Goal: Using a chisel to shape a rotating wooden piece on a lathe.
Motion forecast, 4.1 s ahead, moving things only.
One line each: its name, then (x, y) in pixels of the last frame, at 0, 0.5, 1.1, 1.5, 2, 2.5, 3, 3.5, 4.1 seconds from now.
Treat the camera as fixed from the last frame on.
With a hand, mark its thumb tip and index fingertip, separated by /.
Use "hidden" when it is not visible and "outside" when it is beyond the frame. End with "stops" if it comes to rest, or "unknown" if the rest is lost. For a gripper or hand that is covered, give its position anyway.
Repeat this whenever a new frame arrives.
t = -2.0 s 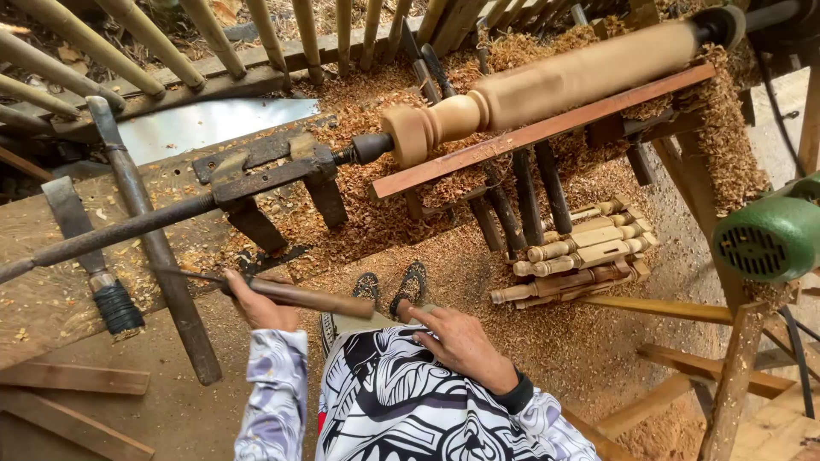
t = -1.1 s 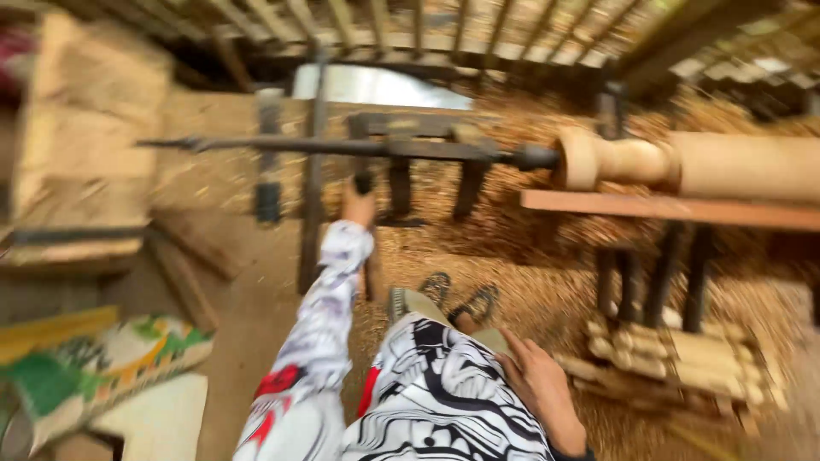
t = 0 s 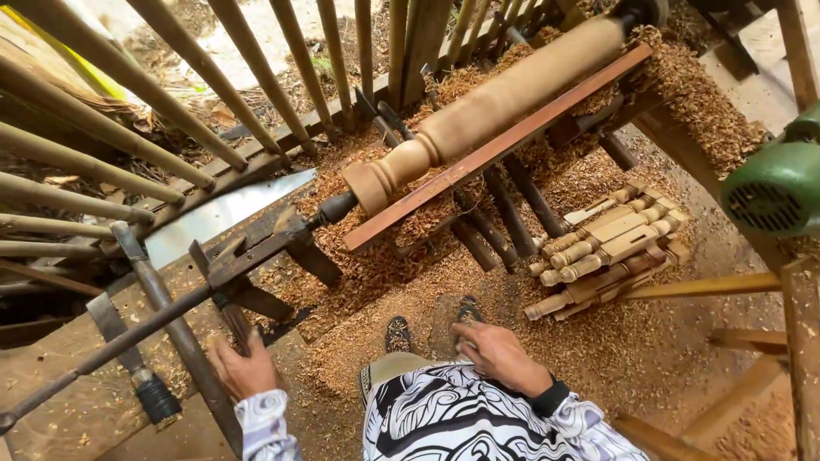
short chisel with brown wooden handle: (231, 316) (251, 345) stops
long-handled skew chisel: (465, 236) (465, 236) (465, 236) (460, 227) (518, 231) (658, 253) (633, 222) (624, 215) (625, 209)
left hand: (255, 332)/(218, 332) (401, 345)/(392, 345) (455, 316)/(447, 319) (454, 276)/(458, 274) (547, 282)/(521, 273) (598, 200)/(578, 209) (569, 137)/(568, 146) (560, 131)/(548, 135) (549, 132)/(547, 139)
right hand: (461, 347)/(456, 328) (511, 306)/(500, 287) (511, 281)/(503, 275) (478, 247)/(474, 232) (504, 254)/(489, 224) (710, 327)/(673, 341) (696, 351)/(663, 332) (684, 344)/(658, 329) (690, 340)/(665, 322)

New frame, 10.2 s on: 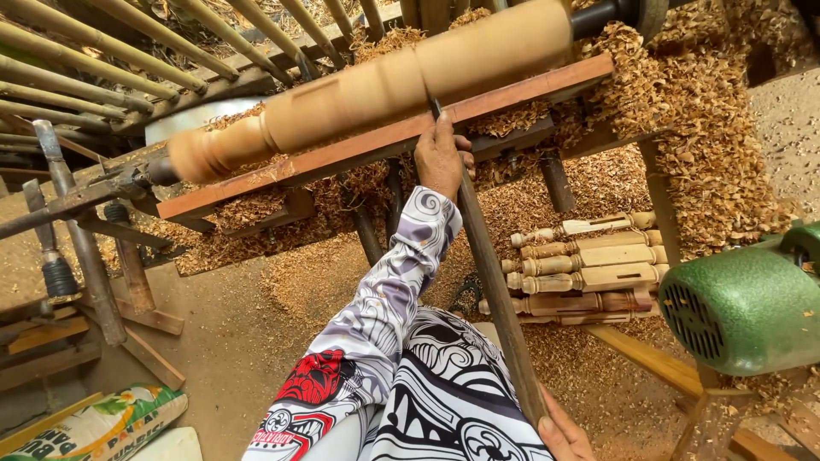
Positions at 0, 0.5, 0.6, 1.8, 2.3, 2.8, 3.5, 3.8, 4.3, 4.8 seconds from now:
left hand: (444, 114)/(456, 129) (442, 134)/(464, 139) (436, 132)/(458, 136) (429, 121)/(453, 127) (430, 118)/(453, 129) (429, 117)/(452, 131) (449, 119)/(459, 135) (449, 113)/(461, 132) (440, 118)/(456, 131) (432, 122)/(451, 134)
right hand: (543, 417)/(537, 382) (545, 426)/(551, 393) (542, 425)/(548, 391) (534, 422)/(541, 389) (534, 422)/(540, 389) (532, 421)/(537, 388) (555, 432)/(544, 396) (551, 435)/(541, 396) (546, 426)/(544, 390) (552, 425)/(554, 389)

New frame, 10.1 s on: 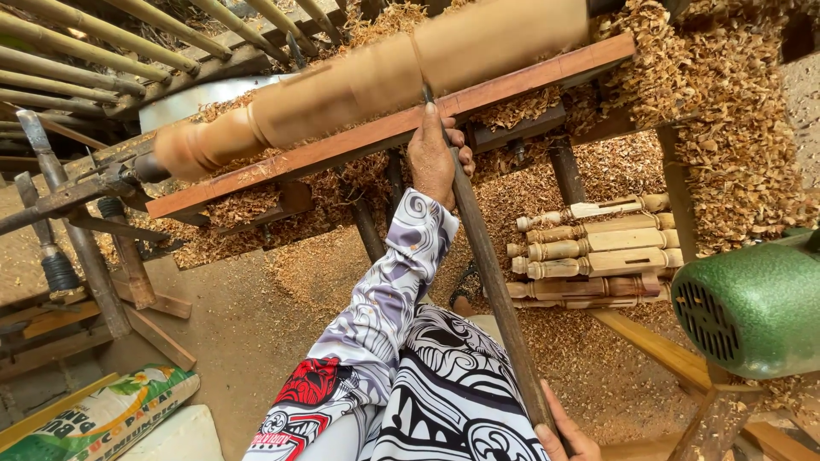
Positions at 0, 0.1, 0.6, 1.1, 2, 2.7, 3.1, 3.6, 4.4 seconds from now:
long-handled skew chisel: (484, 259) (483, 260) (492, 304) (412, 305) (339, 208) (368, 147) stops
left hand: (428, 105)/(452, 123) (427, 105)/(452, 124) (428, 223)/(453, 246) (341, 291)/(335, 277) (201, 296)/(215, 291) (342, 318)/(354, 298) (259, 272)/(266, 269) (349, 276)/(349, 267) (365, 229)/(367, 233)
right hand: (541, 423)/(547, 387) (540, 420)/(547, 385) (546, 387)/(561, 355) (483, 364)/(491, 343) (327, 248)/(339, 215) (225, 342)/(230, 321) (377, 329)/(393, 315) (367, 290)/(378, 271) (406, 206)/(434, 193)

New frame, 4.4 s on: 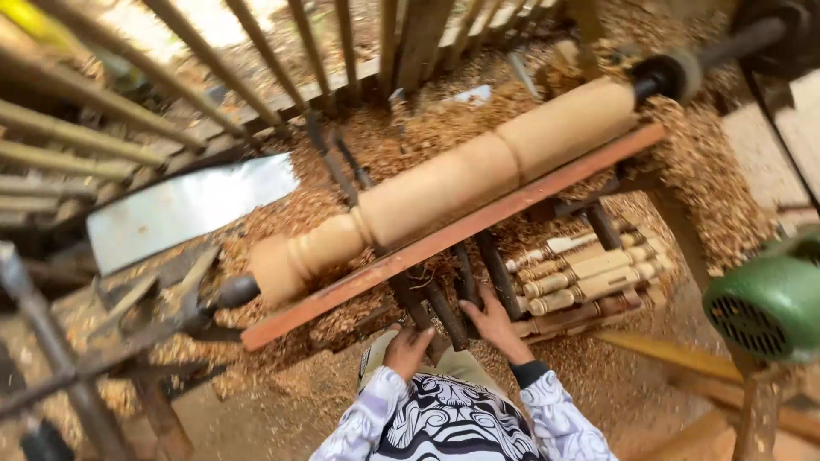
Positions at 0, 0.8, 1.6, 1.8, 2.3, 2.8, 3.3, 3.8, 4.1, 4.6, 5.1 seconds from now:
long dark-handled gouge: (466, 282) (637, 286) (645, 237) (644, 236) (642, 236) (644, 232) (644, 231) (643, 238) (642, 236) (633, 233) (633, 233)
left hand: (428, 330)/(422, 331) (635, 169)/(656, 176) (645, 109)/(643, 121) (638, 109)/(640, 124) (639, 107)/(639, 129) (650, 101)/(646, 127) (645, 97)/(644, 125) (644, 104)/(643, 125) (643, 103)/(643, 126) (640, 97)/(641, 127) (633, 102)/(633, 123)
right hand: (469, 300)/(485, 279) (666, 420)/(623, 393) (671, 344)/(660, 311) (670, 344)/(659, 310) (667, 342)/(659, 310) (664, 340)/(658, 307) (667, 336)/(662, 302) (663, 344)/(657, 310) (662, 344)/(662, 307) (649, 339)/(649, 304) (651, 344)/(650, 307)

